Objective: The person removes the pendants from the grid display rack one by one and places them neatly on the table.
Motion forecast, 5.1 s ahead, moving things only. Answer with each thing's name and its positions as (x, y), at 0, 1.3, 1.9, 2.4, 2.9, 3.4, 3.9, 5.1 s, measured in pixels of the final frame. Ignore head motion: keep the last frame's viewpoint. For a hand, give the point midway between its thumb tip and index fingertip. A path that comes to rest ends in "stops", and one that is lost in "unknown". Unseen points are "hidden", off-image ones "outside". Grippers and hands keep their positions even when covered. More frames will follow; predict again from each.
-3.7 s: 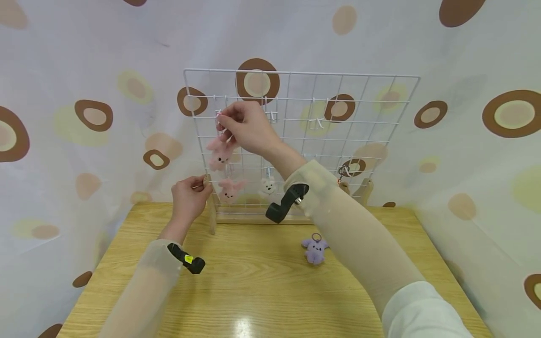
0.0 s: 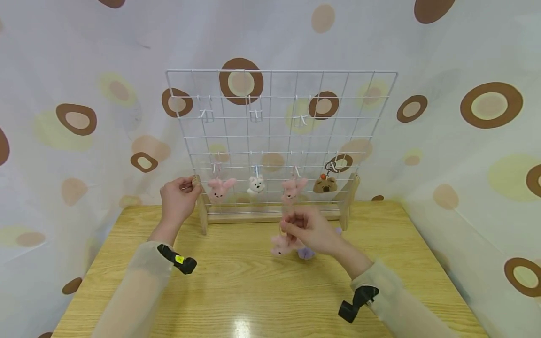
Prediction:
pink plush bunny pendant: (282, 244) (283, 255) (276, 250) stops
right hand: (287, 226) (287, 226) (280, 218) (274, 221) (276, 221) (297, 209) (311, 201) (335, 177)

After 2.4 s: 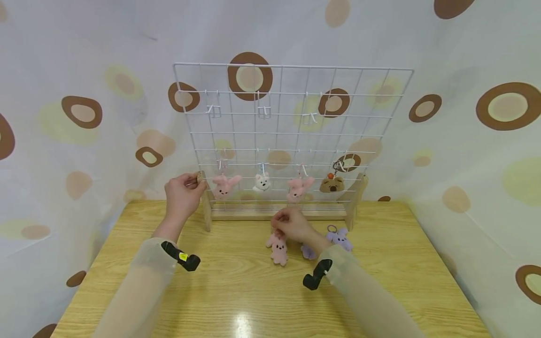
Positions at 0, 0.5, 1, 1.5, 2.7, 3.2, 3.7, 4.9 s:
brown plush capybara pendant: (332, 184) (332, 184) (332, 184) (332, 184) (331, 185) (331, 185) (333, 187) (332, 198)
right hand: (278, 220) (282, 220) (303, 209) (318, 201) (342, 177) (343, 173) (346, 169) (345, 181)

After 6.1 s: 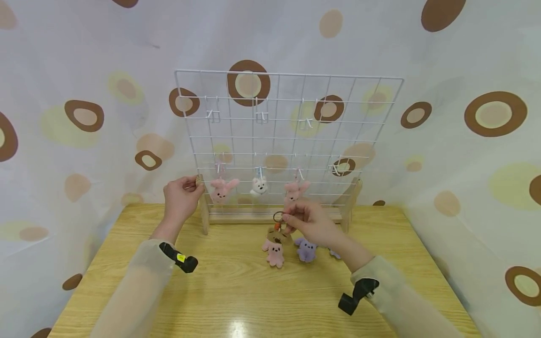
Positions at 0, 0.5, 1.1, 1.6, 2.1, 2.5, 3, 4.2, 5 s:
brown plush capybara pendant: (277, 236) (264, 245) (248, 256) (251, 257) (251, 254) stops
right hand: (289, 217) (274, 227) (259, 238) (259, 237) (259, 233) (258, 232) (258, 228) (294, 202) (303, 178)

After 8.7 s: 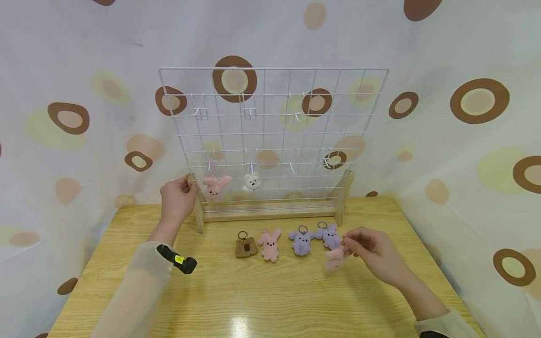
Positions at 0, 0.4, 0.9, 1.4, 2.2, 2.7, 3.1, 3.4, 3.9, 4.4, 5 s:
pink plush bunny pendant: (336, 257) (343, 268) (350, 284) (343, 276) (336, 272) (331, 273) stops
right hand: (347, 239) (355, 249) (360, 260) (350, 250) (336, 246) (327, 235) (314, 222) (302, 211) (281, 199) (265, 185) (260, 171)

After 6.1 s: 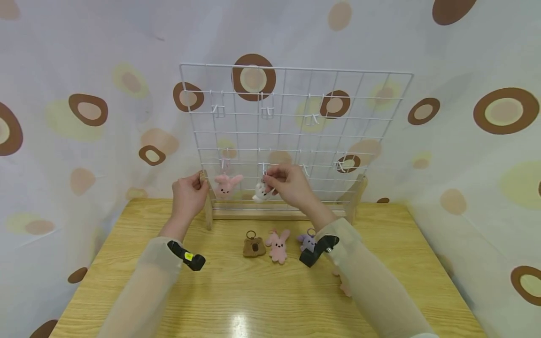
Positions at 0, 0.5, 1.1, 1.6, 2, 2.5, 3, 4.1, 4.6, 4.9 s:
white plush bear pendant: (261, 192) (261, 193) (271, 200) (288, 213) (301, 220) (311, 234) (319, 249) (322, 286) (316, 282) (316, 281)
right hand: (270, 178) (270, 178) (277, 184) (295, 196) (307, 206) (318, 216) (328, 232) (328, 267) (317, 260) (316, 257)

